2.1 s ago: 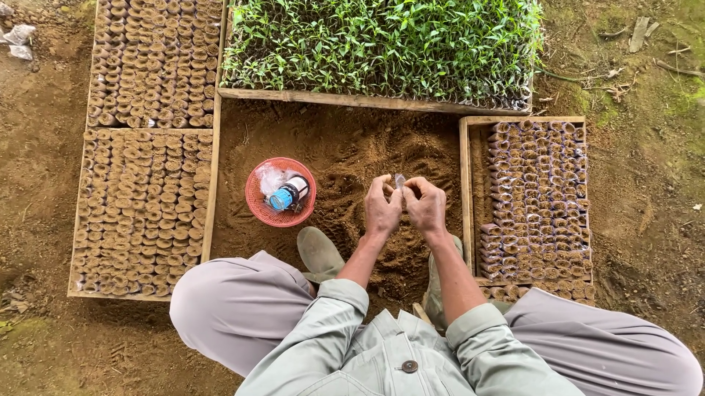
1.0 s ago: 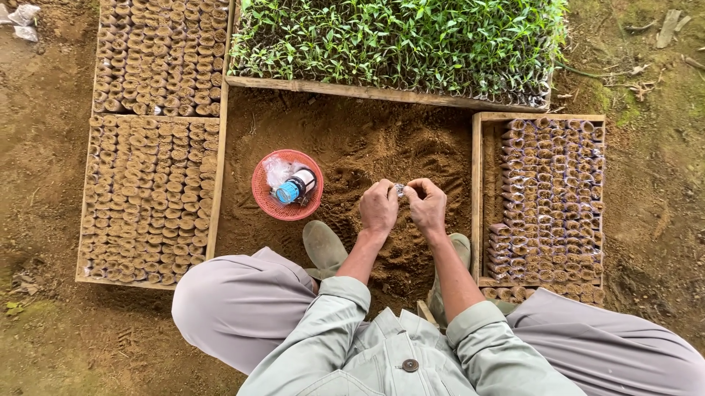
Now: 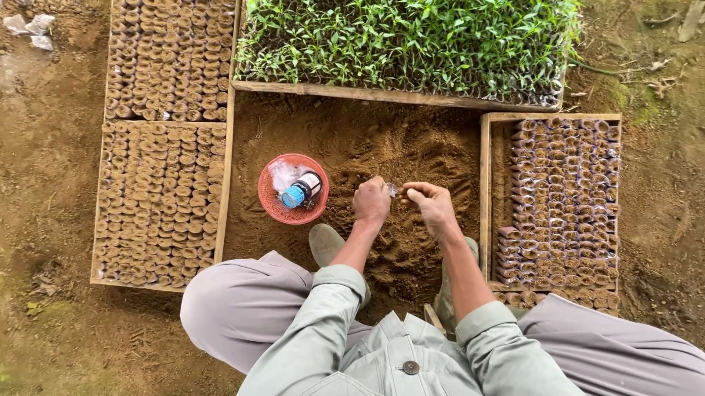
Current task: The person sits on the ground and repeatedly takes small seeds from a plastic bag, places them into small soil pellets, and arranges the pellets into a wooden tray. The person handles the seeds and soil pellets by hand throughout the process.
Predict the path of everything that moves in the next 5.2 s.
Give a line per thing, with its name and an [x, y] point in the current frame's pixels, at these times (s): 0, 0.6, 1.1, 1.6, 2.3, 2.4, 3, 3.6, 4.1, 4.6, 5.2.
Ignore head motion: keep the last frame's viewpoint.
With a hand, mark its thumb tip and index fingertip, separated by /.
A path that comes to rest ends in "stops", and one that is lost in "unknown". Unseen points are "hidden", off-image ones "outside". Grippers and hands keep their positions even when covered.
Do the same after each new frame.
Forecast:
left hand: [386, 188]/[385, 193] [391, 189]/[391, 193] [398, 189]/[401, 192] [401, 183]/[399, 182] [389, 179]/[391, 178] [390, 180]/[392, 178] [394, 181]/[397, 185] [392, 179]/[394, 183] [392, 180]/[393, 182] [388, 179]/[391, 181] [379, 177]/[385, 176]
right hand: [408, 192]/[405, 184] [409, 192]/[399, 183] [403, 189]/[400, 188] [409, 184]/[409, 182] [403, 195]/[403, 190] [396, 201]/[397, 188] [399, 191]/[401, 191] [396, 197]/[395, 188] [394, 197]/[393, 183] [407, 179]/[407, 174] [384, 227]/[385, 219]

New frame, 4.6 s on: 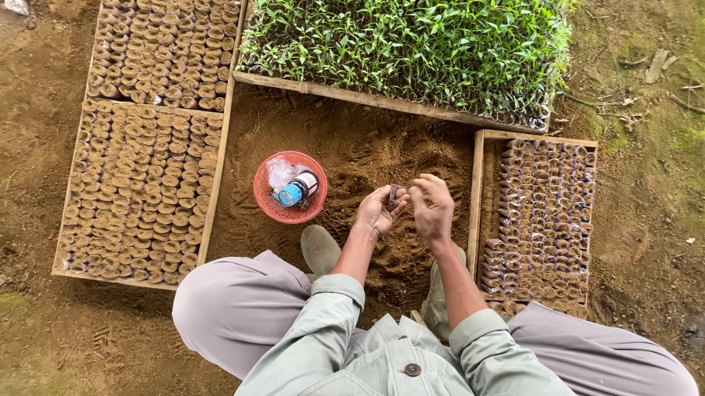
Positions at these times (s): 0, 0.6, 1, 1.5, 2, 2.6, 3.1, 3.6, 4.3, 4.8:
small clear plastic seedling bag: [393, 196] [383, 191] [386, 191] [390, 194] [394, 195] [394, 199] [409, 193] [408, 199] [397, 201] [388, 196]
left hand: [388, 184]/[391, 187] [378, 181]/[385, 181] [380, 179]/[386, 179] [386, 182]/[392, 183] [385, 184]/[392, 185] [390, 182]/[398, 186] [409, 201]/[404, 180] [402, 184]/[406, 184] [390, 185]/[402, 187] [379, 188]/[389, 186]
right hand: [413, 186]/[413, 182] [378, 231]/[379, 224] [398, 229]/[400, 221] [410, 193]/[403, 188] [404, 195]/[399, 186] [399, 201]/[398, 198] [414, 193]/[417, 192] [420, 185]/[421, 187] [401, 202]/[402, 199] [413, 195]/[413, 191]

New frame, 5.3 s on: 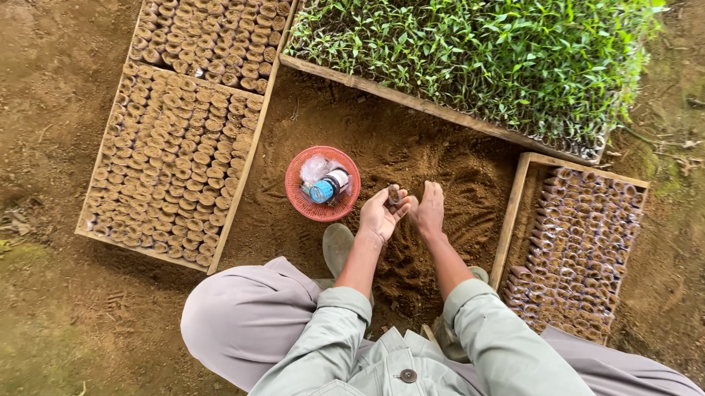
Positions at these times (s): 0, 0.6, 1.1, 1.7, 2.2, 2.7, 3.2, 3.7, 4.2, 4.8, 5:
small clear plastic seedling bag: [393, 196] [402, 192] [416, 198] [420, 203] [420, 205] [419, 203] [416, 203] [410, 193] [408, 196] [414, 203] [413, 203]
left hand: [383, 188]/[395, 185] [395, 185]/[404, 180] [407, 187]/[418, 185] [412, 191]/[421, 190] [410, 191]/[418, 190] [409, 190]/[419, 192] [408, 187]/[418, 188] [398, 183]/[414, 183] [396, 181]/[414, 183] [403, 185]/[418, 189] [403, 184]/[416, 188]
right hand: [412, 201]/[426, 183] [401, 229]/[402, 223] [453, 218]/[448, 217] [438, 199]/[434, 195] [438, 203]/[432, 200] [433, 202]/[430, 195] [422, 205]/[420, 201] [412, 226]/[410, 219] [398, 244]/[399, 238] [428, 204]/[424, 198] [428, 205]/[423, 196]

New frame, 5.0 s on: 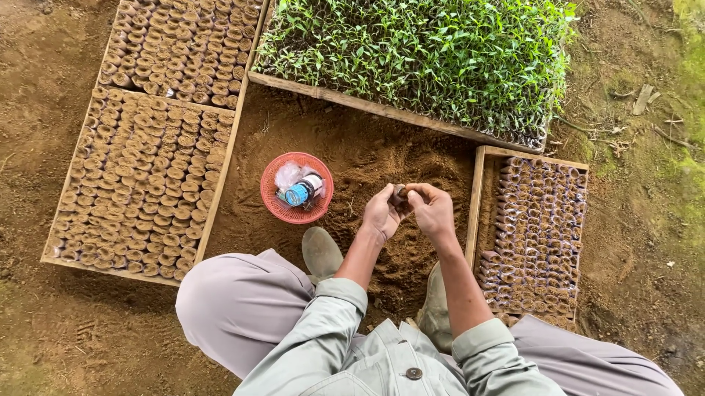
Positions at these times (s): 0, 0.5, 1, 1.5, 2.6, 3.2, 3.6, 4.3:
small clear plastic seedling bag: [399, 197] [399, 195] [402, 198] [406, 198] [432, 205] [440, 223] [438, 222] [462, 233]
left hand: [387, 184]/[400, 186] [386, 183]/[398, 186] [389, 180]/[405, 187] [392, 178]/[413, 186] [417, 181]/[439, 194] [433, 209]/[441, 210] [431, 212]/[439, 210] [454, 214]/[451, 214]
right hand: [413, 194]/[407, 187] [400, 205]/[399, 199] [398, 195]/[403, 185] [412, 188]/[413, 182] [434, 207]/[439, 205] [462, 226]/[459, 220] [451, 226]/[451, 223] [471, 234]/[470, 230]

